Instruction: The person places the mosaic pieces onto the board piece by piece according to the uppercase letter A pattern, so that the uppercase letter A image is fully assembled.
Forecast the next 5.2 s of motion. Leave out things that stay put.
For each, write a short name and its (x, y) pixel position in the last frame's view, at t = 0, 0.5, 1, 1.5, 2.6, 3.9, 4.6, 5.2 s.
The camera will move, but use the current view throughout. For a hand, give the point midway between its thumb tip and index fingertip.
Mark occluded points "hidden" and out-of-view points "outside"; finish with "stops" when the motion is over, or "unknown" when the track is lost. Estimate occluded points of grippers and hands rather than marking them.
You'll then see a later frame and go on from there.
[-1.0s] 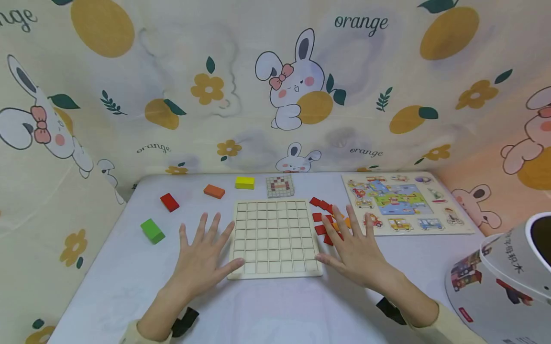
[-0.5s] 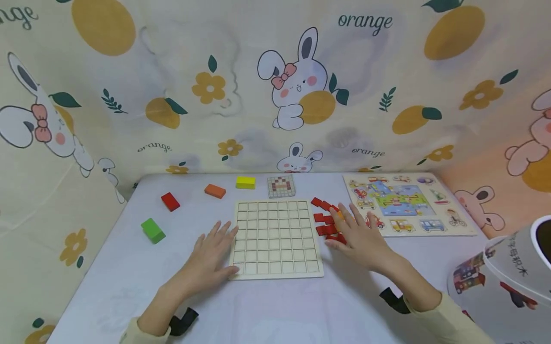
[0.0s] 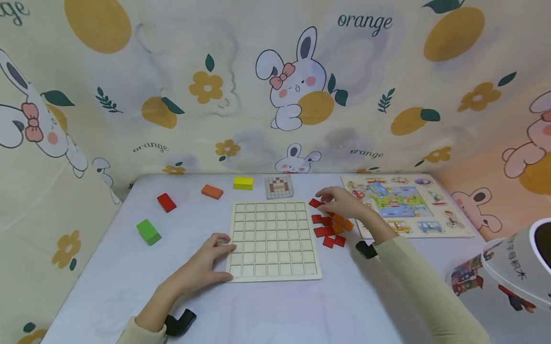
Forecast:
red square mosaic tile: (315, 203) (314, 203) (312, 201) (281, 200) (271, 205) stops
red square mosaic tile: (331, 211) (331, 211) (331, 211) (331, 211) (331, 211) (329, 211) (329, 210) (280, 208)
right hand: (322, 202) (317, 201) (316, 198) (286, 195) (274, 205) (332, 208) (333, 211) (284, 206)

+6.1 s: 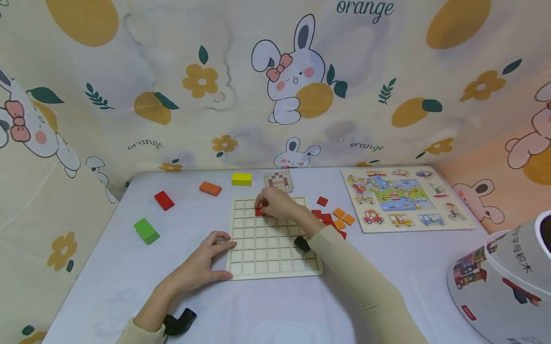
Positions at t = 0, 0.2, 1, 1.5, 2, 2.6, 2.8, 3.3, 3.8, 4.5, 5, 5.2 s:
red square mosaic tile: (322, 201) (322, 201) (322, 201) (320, 199) (284, 209) stops
red square mosaic tile: (326, 218) (326, 218) (326, 218) (326, 218) (326, 218) (326, 218) (326, 218) (326, 218) (327, 217) (327, 218) (288, 209) (268, 212)
right hand: (263, 209) (268, 205) (324, 198) (321, 198) (287, 206) (284, 208) (284, 209) (303, 201) (331, 218) (329, 219) (290, 211) (271, 211)

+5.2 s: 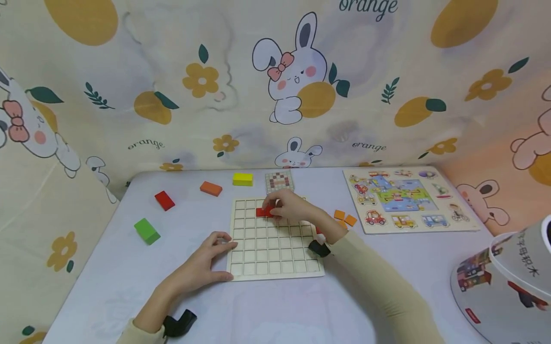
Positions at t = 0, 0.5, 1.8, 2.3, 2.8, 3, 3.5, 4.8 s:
red square mosaic tile: (269, 212) (251, 221) stops
red square mosaic tile: (343, 236) (343, 236) hidden (341, 236) (342, 239) (343, 239) (346, 239) (253, 229)
right hand: (272, 212) (254, 218) (279, 208) (342, 234) (346, 238) (346, 239) (347, 240) (255, 227)

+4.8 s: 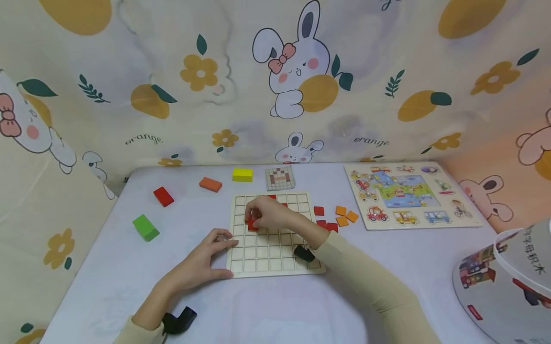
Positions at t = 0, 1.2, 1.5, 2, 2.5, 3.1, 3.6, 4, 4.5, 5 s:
red square mosaic tile: (319, 210) (319, 211) (319, 211) (319, 210) (283, 216) (249, 239) stops
right hand: (255, 224) (298, 208) (323, 205) (323, 211) (287, 213) (253, 237) (252, 239) (274, 226) (325, 222) (326, 224)

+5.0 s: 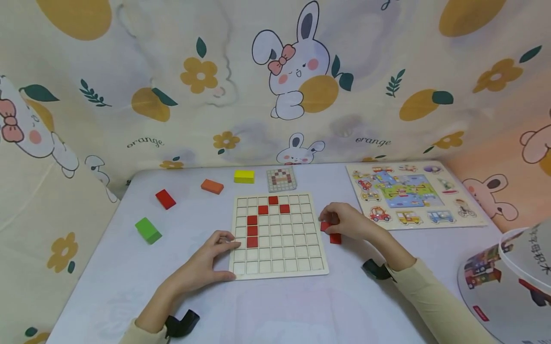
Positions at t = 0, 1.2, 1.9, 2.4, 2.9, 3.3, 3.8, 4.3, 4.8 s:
red square mosaic tile: (325, 226) (296, 218) stops
red square mosaic tile: (335, 229) (335, 229) (335, 229) (336, 230) (337, 232) (340, 233) (309, 225) (298, 227) (297, 229)
right hand: (328, 225) (299, 214) (311, 212) (340, 230) (340, 234) (341, 231) (313, 223) (301, 225) (300, 226)

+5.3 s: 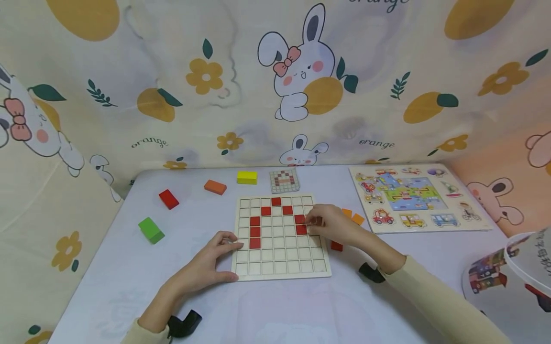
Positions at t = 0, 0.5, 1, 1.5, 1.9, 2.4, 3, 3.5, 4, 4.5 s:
red square mosaic tile: (337, 246) (337, 244) (332, 241) (304, 237) stops
orange square mosaic tile: (347, 213) (347, 213) (347, 213) (347, 213) (347, 213) (347, 213) (346, 213) (345, 216) (304, 216) (266, 228)
right hand: (313, 229) (339, 244) (334, 241) (307, 235) (305, 238) (311, 239) (347, 211) (347, 215) (305, 216) (269, 226)

